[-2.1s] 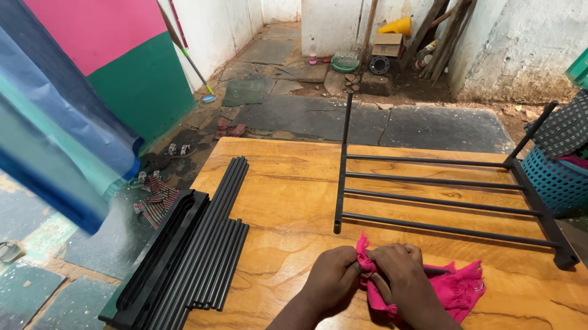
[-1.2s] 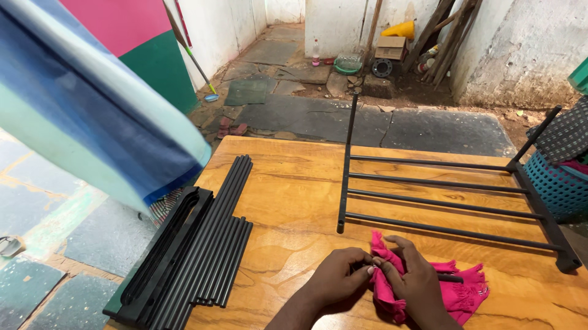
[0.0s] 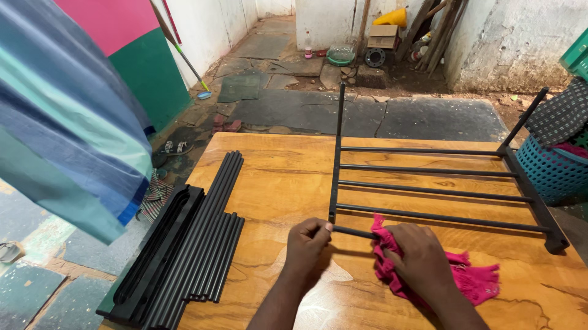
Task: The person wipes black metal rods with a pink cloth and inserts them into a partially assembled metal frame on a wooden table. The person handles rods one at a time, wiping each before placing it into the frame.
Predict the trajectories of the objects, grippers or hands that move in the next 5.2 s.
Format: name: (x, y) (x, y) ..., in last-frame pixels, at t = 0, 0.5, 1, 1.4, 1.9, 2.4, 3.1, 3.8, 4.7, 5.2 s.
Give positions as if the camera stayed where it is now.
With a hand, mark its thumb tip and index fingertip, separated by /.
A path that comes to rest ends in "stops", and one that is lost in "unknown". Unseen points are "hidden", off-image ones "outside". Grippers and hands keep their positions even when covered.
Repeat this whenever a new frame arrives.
pink cloth: (441, 270) (424, 270) (421, 251) (430, 244) (397, 264) (405, 275) (413, 278) (413, 279) (404, 293) (404, 290)
black metal rod: (372, 236) (373, 228) (387, 227) (402, 231) (409, 227) (411, 227) (354, 226) (307, 199) (237, 248) (234, 244)
left hand: (331, 225)/(332, 239) (318, 216)/(322, 235) (335, 223)/(340, 237) (356, 244)/(356, 247) (364, 253)/(362, 259) (362, 248)/(358, 261) (364, 253)/(364, 249) (318, 213)/(321, 208) (234, 275)/(225, 272) (230, 275)/(218, 272)
right hand: (383, 251)/(386, 231) (406, 246)/(402, 221) (427, 224)/(428, 211) (445, 218)/(432, 212) (406, 231)/(390, 230) (366, 256)/(367, 253) (362, 266)/(373, 256) (360, 259)/(368, 256) stops

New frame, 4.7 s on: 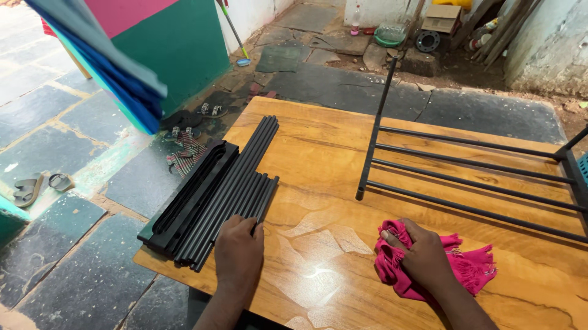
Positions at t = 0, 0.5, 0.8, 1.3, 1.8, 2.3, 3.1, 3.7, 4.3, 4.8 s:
pink cloth: (430, 261) (433, 261) (433, 262) (433, 263) (426, 265) (423, 273) (432, 280) (411, 267) stops
black metal rack frame: (473, 179) (473, 179) (473, 179) (473, 179) (473, 179) (479, 175) (467, 180) (460, 182) (454, 177) (452, 175)
black metal rod: (386, 90) (386, 90) (386, 90) (386, 90) (386, 90) (386, 90) (386, 90) (386, 90) (376, 90) (372, 92)
left hand: (262, 225)/(254, 220) (258, 225)/(247, 220) (256, 225)/(246, 220) (261, 224)/(246, 219) (367, 210)/(361, 201) (376, 192)/(378, 183) (361, 172)/(360, 158) (357, 175)/(359, 167) stops
right hand: (384, 234)/(391, 235) (384, 234)/(392, 235) (384, 235)/(391, 233) (384, 233)/(392, 235) (401, 225)/(392, 227) (401, 222)/(402, 220) (412, 214)/(416, 209) (374, 121)/(388, 111) (365, 118)/(376, 113) (363, 111)/(370, 111)

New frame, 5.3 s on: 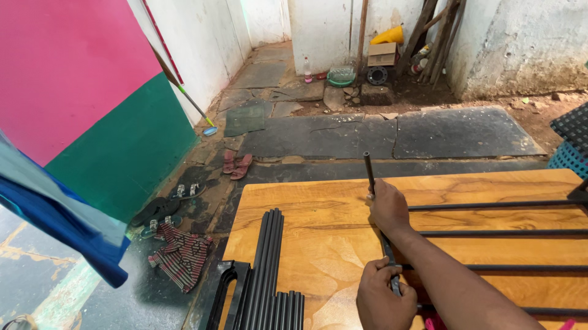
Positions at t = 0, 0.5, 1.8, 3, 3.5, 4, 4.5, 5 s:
pink cloth: (435, 324) (435, 324) (435, 324) (435, 324) (435, 324) (435, 324) (472, 324) (444, 307)
black metal rack frame: (496, 251) (502, 256) (516, 251) (536, 256) (557, 279) stops
black metal rod: (370, 179) (387, 173) (580, 178) hidden outside outside outside outside
black metal rod: outside outside outside outside outside outside outside (540, 321)
left hand: (401, 288)/(398, 275) (402, 293)/(397, 279) (408, 289)/(405, 270) (418, 279)/(410, 266) outside outside/(351, 318) outside/(357, 325) outside
right hand: (371, 193)/(374, 192) (375, 191)/(372, 190) (577, 184)/outside (553, 218)/(545, 212) outside outside outside outside/(510, 325)

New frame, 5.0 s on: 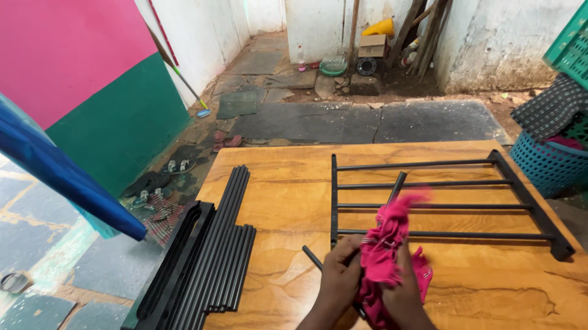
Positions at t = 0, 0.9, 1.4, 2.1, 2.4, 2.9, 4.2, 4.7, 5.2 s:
pink cloth: (388, 257) (369, 277) (367, 277) (394, 275) (374, 282) (376, 283) (368, 280) (370, 276) (403, 266)
black metal rod: (390, 204) (384, 248) (405, 242) (403, 247) (378, 252) (413, 250) (401, 245) (404, 246) (391, 247)
left hand: (362, 252)/(368, 242) (362, 258)/(355, 240) (365, 265)/(359, 239) (352, 249)/(360, 241) (366, 258)/(370, 241) (359, 252)/(362, 239) (348, 245)/(356, 262) (353, 250)/(357, 250) (354, 253)/(356, 254)
right hand: (375, 264)/(393, 228) (357, 274)/(365, 245) (366, 264)/(367, 258) (406, 251)/(405, 241) (363, 270)/(365, 253) (367, 267)/(367, 259) (360, 261)/(359, 249) (363, 255)/(363, 247) (420, 240)/(412, 238)

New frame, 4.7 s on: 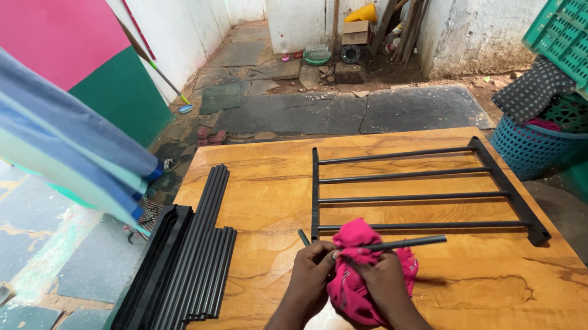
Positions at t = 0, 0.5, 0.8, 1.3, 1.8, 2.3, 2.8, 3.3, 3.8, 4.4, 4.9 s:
pink cloth: (362, 270) (394, 258) (364, 265) (403, 265) (369, 266) (366, 267) (381, 261) (373, 261) (366, 269) (367, 272) (380, 266)
black metal rod: (390, 245) (378, 246) (388, 236) (389, 253) (393, 239) (398, 246) (378, 242) (389, 242) (384, 232) (393, 246) (365, 245)
left hand: (338, 251)/(342, 251) (340, 254)/(342, 255) (343, 256)/(348, 267) (353, 267)/(349, 261) (340, 258)/(338, 278) (342, 259)/(342, 275) (336, 256)/(331, 250) (340, 253)/(335, 270) (341, 263)/(348, 269) (342, 268)/(341, 266) (314, 242)/(326, 259)
right hand: (349, 255)/(349, 246) (407, 238)/(399, 236) (349, 264)/(347, 256) (421, 235)/(417, 227) (362, 263)/(362, 252) (355, 271)/(355, 260) (398, 239)/(389, 231) (381, 249)/(378, 237) (353, 266)/(353, 255) (352, 268)/(356, 257) (393, 242)/(388, 234)

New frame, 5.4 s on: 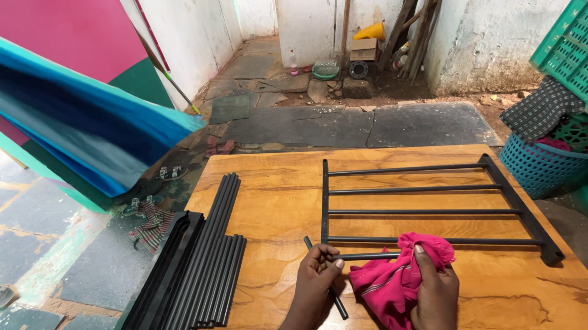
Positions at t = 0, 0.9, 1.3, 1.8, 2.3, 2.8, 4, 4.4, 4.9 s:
pink cloth: (397, 278) (376, 287) (373, 288) (400, 277) (361, 305) (364, 304) (361, 291) (404, 290) (372, 293)
black metal rod: (326, 278) (326, 278) (326, 278) (326, 278) (326, 278) (326, 278) (326, 278) (326, 292) (290, 266)
black metal rod: (381, 256) (395, 252) (396, 254) (377, 238) (251, 236) (185, 282) (195, 291) stops
left hand: (338, 257)/(336, 256) (346, 261)/(353, 277) (350, 262)/(350, 278) (335, 258)/(334, 263) (226, 271)/(228, 272) (176, 322)/(167, 322) (253, 310)/(247, 302) (348, 311)/(325, 317) (295, 295)/(292, 300)
right hand: (417, 249)/(414, 241) (367, 276)/(367, 263) (363, 275)/(365, 267) (421, 243)/(415, 246) (327, 326)/(314, 295) (336, 322)/(318, 293) (346, 294)/(343, 274) (445, 266)/(430, 251) (392, 286)/(380, 251)

